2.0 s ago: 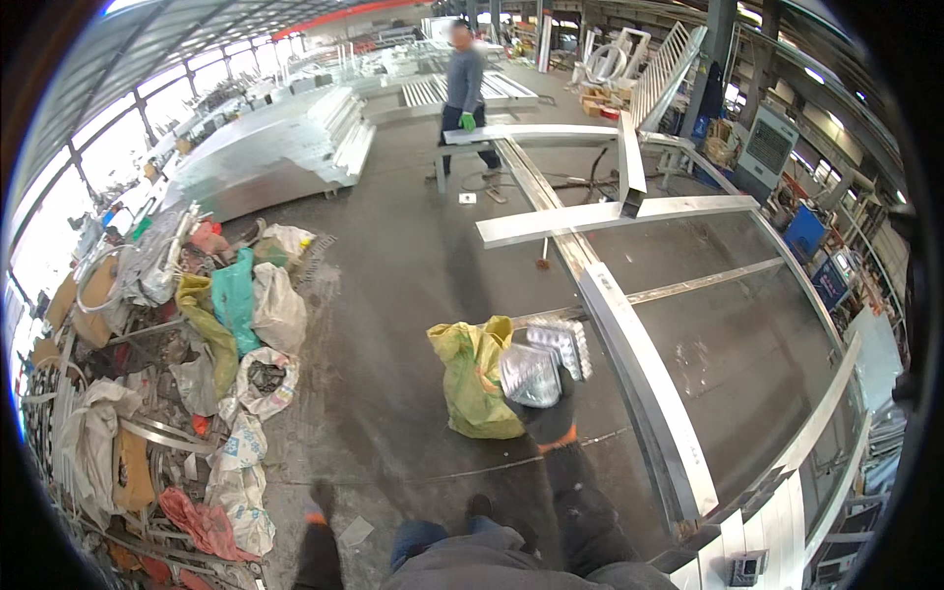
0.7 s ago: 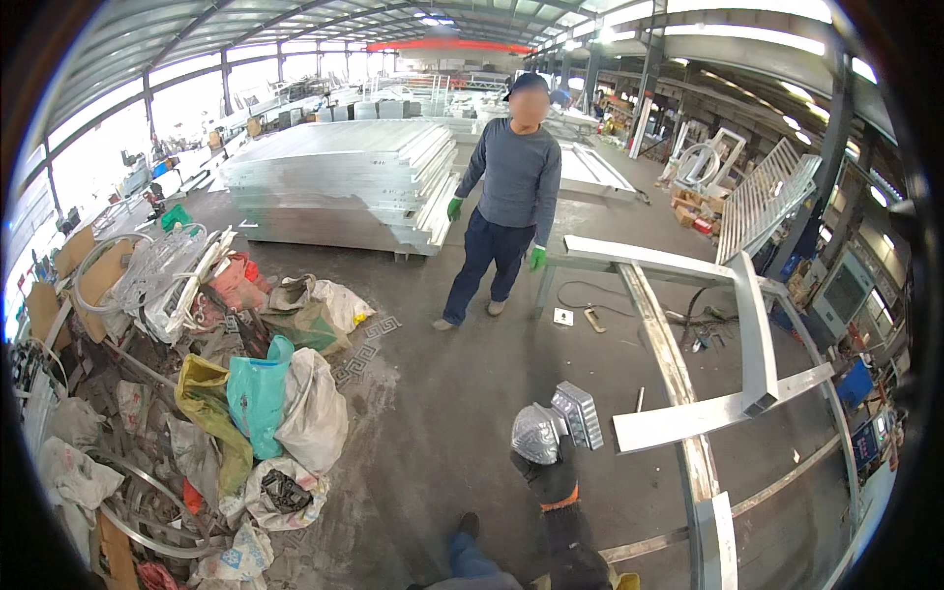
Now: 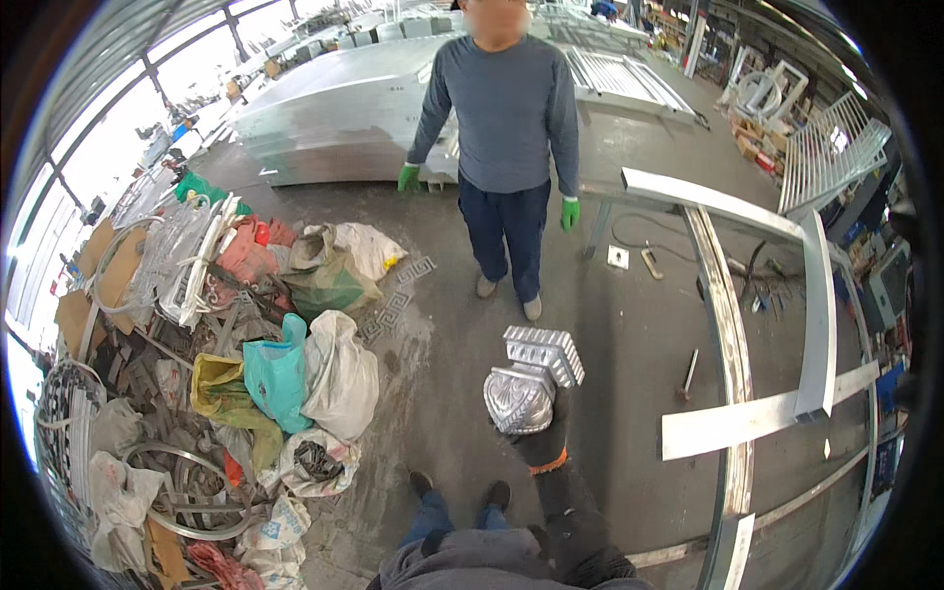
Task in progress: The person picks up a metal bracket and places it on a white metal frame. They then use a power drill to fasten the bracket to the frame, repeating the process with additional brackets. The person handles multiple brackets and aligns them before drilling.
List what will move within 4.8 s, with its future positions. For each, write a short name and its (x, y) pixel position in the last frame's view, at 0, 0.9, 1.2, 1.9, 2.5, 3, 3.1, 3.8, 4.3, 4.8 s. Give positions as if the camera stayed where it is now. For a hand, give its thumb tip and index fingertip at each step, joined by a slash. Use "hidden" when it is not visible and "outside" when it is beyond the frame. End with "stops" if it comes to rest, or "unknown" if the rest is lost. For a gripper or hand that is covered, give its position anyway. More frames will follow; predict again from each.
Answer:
silver ornamental post cap: (531, 381) (467, 404) (470, 405) (472, 429) (476, 405) (476, 357) (470, 352) (452, 366) (454, 411) (461, 394)
left hand: (393, 509)/(395, 513) (436, 418)/(447, 387) (445, 409)/(455, 390) (455, 443)/(477, 429) (465, 414)/(477, 395) (433, 332)/(469, 334) (429, 326)/(465, 326) (442, 360)/(455, 343) (445, 405)/(464, 396) (428, 379)/(439, 346)
right hand: (570, 389)/(520, 373) (468, 415)/(474, 404) (472, 416)/(480, 400) (503, 452)/(478, 434) (532, 477)/(524, 469) (501, 502)/(496, 500) (490, 502)/(486, 498) (470, 482)/(471, 478) (442, 438)/(462, 430) (450, 430)/(506, 425)

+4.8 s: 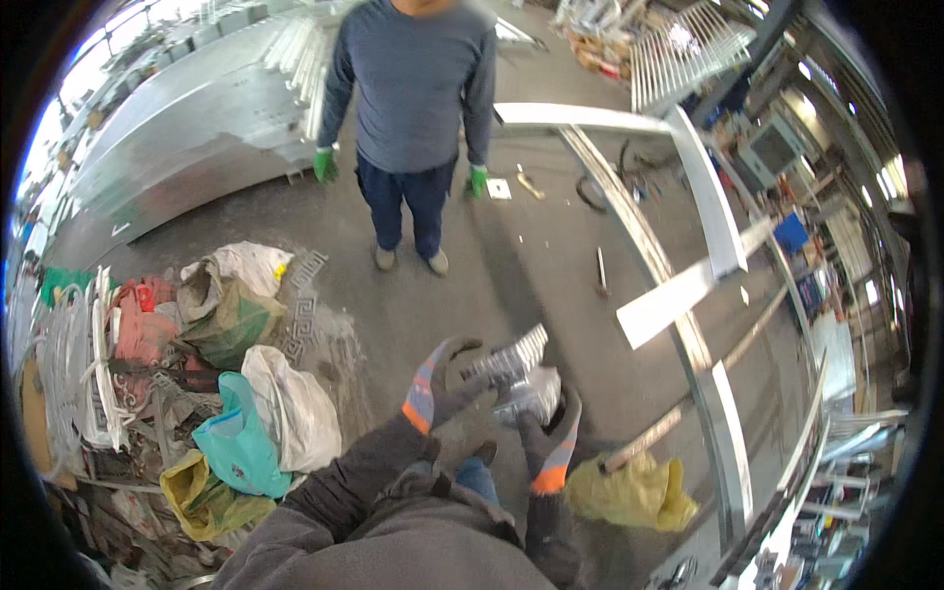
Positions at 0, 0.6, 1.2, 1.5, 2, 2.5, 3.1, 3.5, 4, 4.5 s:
silver ornamental post cap: (518, 379) (506, 362) (505, 371) (505, 369) (515, 377) (578, 499) outside outside outside outside
left hand: (484, 382)/(473, 343) (469, 359)/(482, 358) (458, 352)/(487, 353) (466, 365)/(483, 366) (484, 382)/(498, 383) (541, 471)/(549, 477) outside outside outside outside
right hand: (522, 416)/(565, 384) (540, 424)/(551, 399) (513, 471)/(507, 469) (503, 487)/(499, 484) (515, 504)/(503, 500) (558, 525)/(557, 513) outside outside outside outside

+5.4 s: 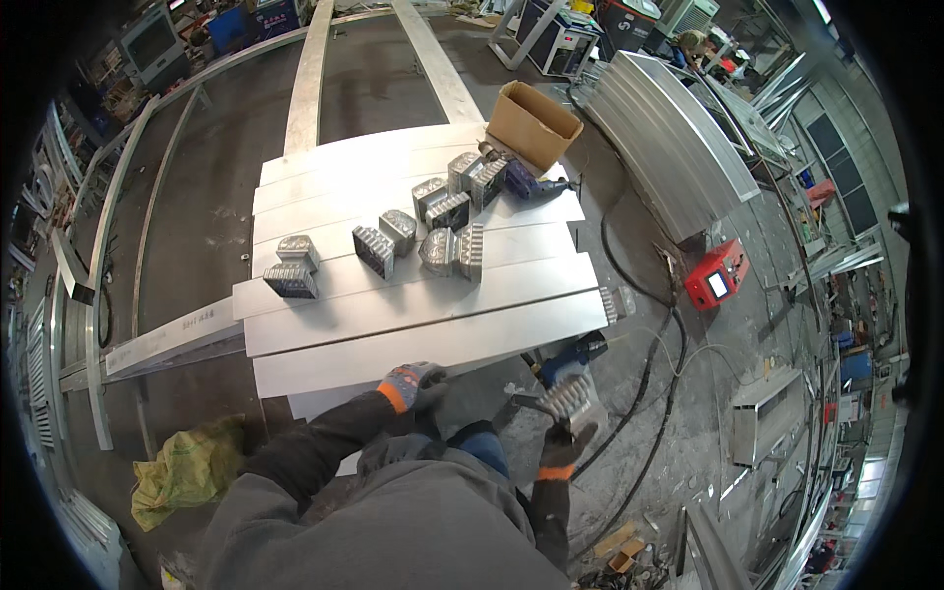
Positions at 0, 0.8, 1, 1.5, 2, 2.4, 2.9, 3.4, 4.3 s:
silver ornamental post cap: (571, 407) (623, 294) (615, 302) (612, 316) (573, 316) stops
white square metal post: (435, 345) (435, 345) (435, 345) (445, 366) (409, 374) (411, 370) (420, 360) stops
left hand: (446, 393)/(444, 377) (512, 382)/(507, 380) (508, 338)/(485, 317) (486, 301)/(477, 293) (481, 377)/(466, 330) (476, 377)/(471, 331) (528, 363)/(521, 321) (546, 355)/(547, 322) (540, 337)/(553, 317)
right hand: (595, 429)/(571, 420) (635, 327)/(637, 323) (627, 307)/(634, 304) (616, 309)/(613, 309) (574, 317)/(579, 316) (577, 319)/(578, 318) (573, 319)/(576, 318) (596, 353)/(595, 352) (559, 428)/(560, 424)

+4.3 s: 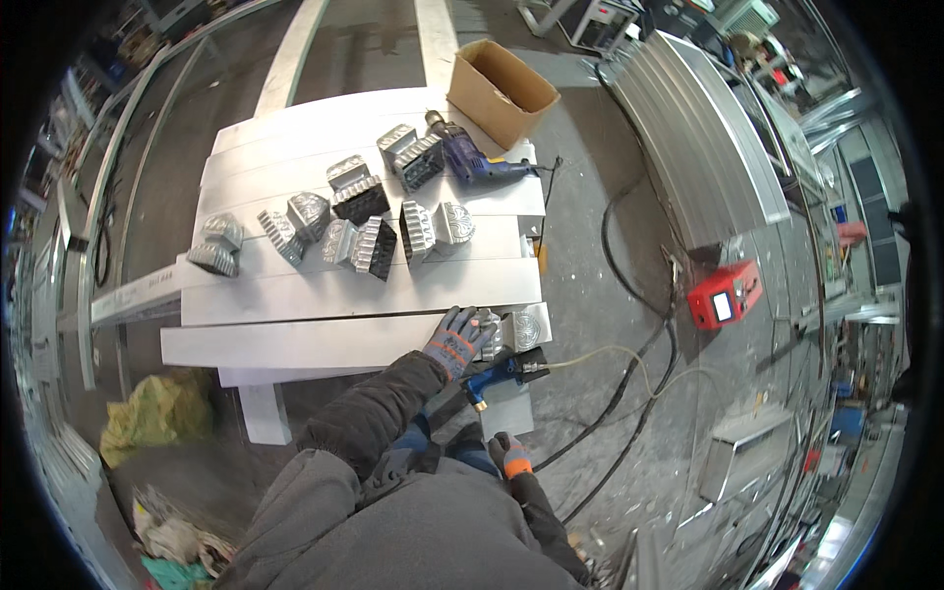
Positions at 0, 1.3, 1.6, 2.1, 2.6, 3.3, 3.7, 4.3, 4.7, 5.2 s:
blue corded power drill: (468, 156) (468, 156) (468, 156) (462, 156) (512, 177) (659, 416) (650, 434) (612, 395) (590, 412) (573, 399)
left hand: (472, 345)/(492, 325) (471, 347)/(490, 325) (476, 348)/(492, 325) (476, 349)/(495, 329) (473, 351)/(491, 330) (596, 388)/(598, 360) (630, 433)/(626, 401) (521, 381)/(516, 349) (476, 346)/(501, 327) (497, 342)/(509, 324)
right hand: (489, 440)/(493, 436) (491, 405)/(491, 377) (544, 323)/(550, 301) (496, 179)/(483, 144) (532, 203)/(529, 194) (683, 454)/(650, 434) (663, 441)/(632, 430) (637, 420)/(613, 418) (605, 449)/(592, 440) (585, 437)/(578, 421)

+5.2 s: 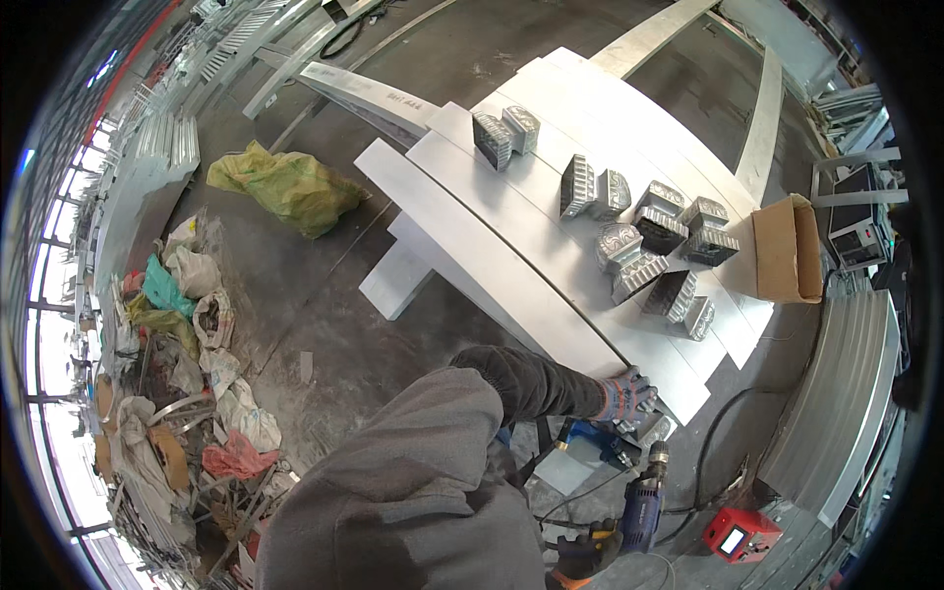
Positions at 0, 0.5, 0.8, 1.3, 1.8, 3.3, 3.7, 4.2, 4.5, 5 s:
blue corded power drill: (639, 510) (619, 513) (629, 498) (643, 487) (619, 478) (638, 427) (632, 432) (635, 423) (649, 469) (715, 428)
left hand: (623, 417)/(643, 413) (604, 392)/(629, 396) (593, 393)/(622, 403) (590, 393)/(621, 399) (603, 394)/(635, 383) (653, 491)/(670, 486) (648, 500)/(666, 492) (648, 499)/(670, 487) (650, 427)/(668, 401) (589, 397)/(615, 402)
right hand: (611, 540)/(613, 525) (588, 532)/(592, 525) (596, 514)/(594, 510) (615, 498)/(613, 499) (586, 503)/(604, 500) (614, 503)/(640, 501) (612, 516)/(645, 507) (618, 496)/(658, 476) (621, 503)/(656, 493) (693, 452)/(695, 446)

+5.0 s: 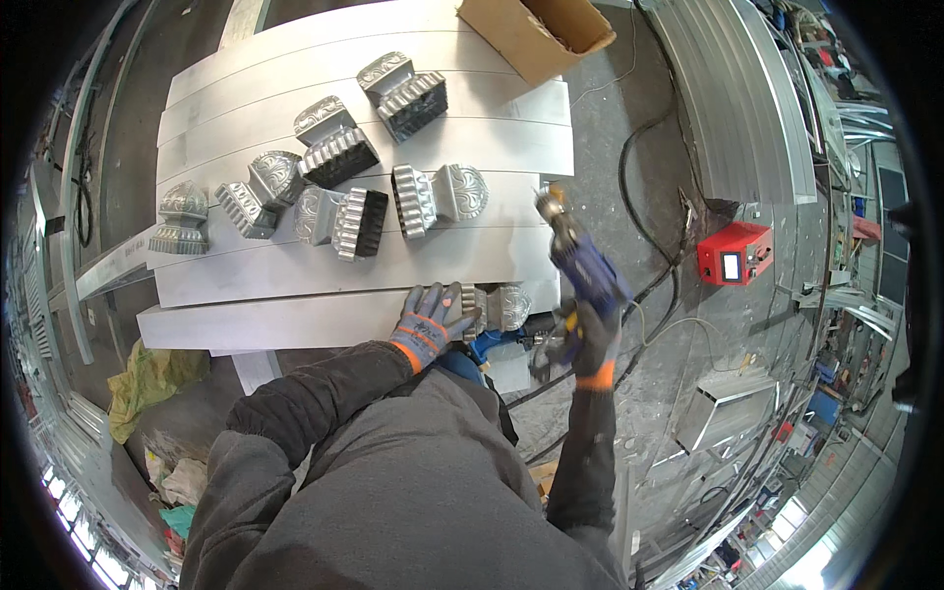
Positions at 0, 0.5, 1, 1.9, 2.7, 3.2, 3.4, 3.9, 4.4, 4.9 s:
blue corded power drill: (586, 270) (551, 193) (588, 249) (588, 249) (588, 249) (585, 251) (591, 245) (623, 221) (552, 172) (519, 143)
left hand: (445, 330)/(473, 312) (437, 322)/(468, 297) (449, 320)/(470, 291) (423, 313)/(441, 271) (396, 288)/(372, 268) (404, 297)/(367, 278) (416, 301)/(381, 285) (464, 276)/(437, 255) stops
right hand: (583, 305)/(585, 291) (558, 221)/(553, 218) (588, 373)/(582, 370) (575, 413)/(570, 411) (597, 264)/(594, 268) (557, 253)/(560, 259) (569, 242)/(573, 246) (641, 238)/(636, 239) (623, 210)/(616, 183) (558, 60)/(556, 22)

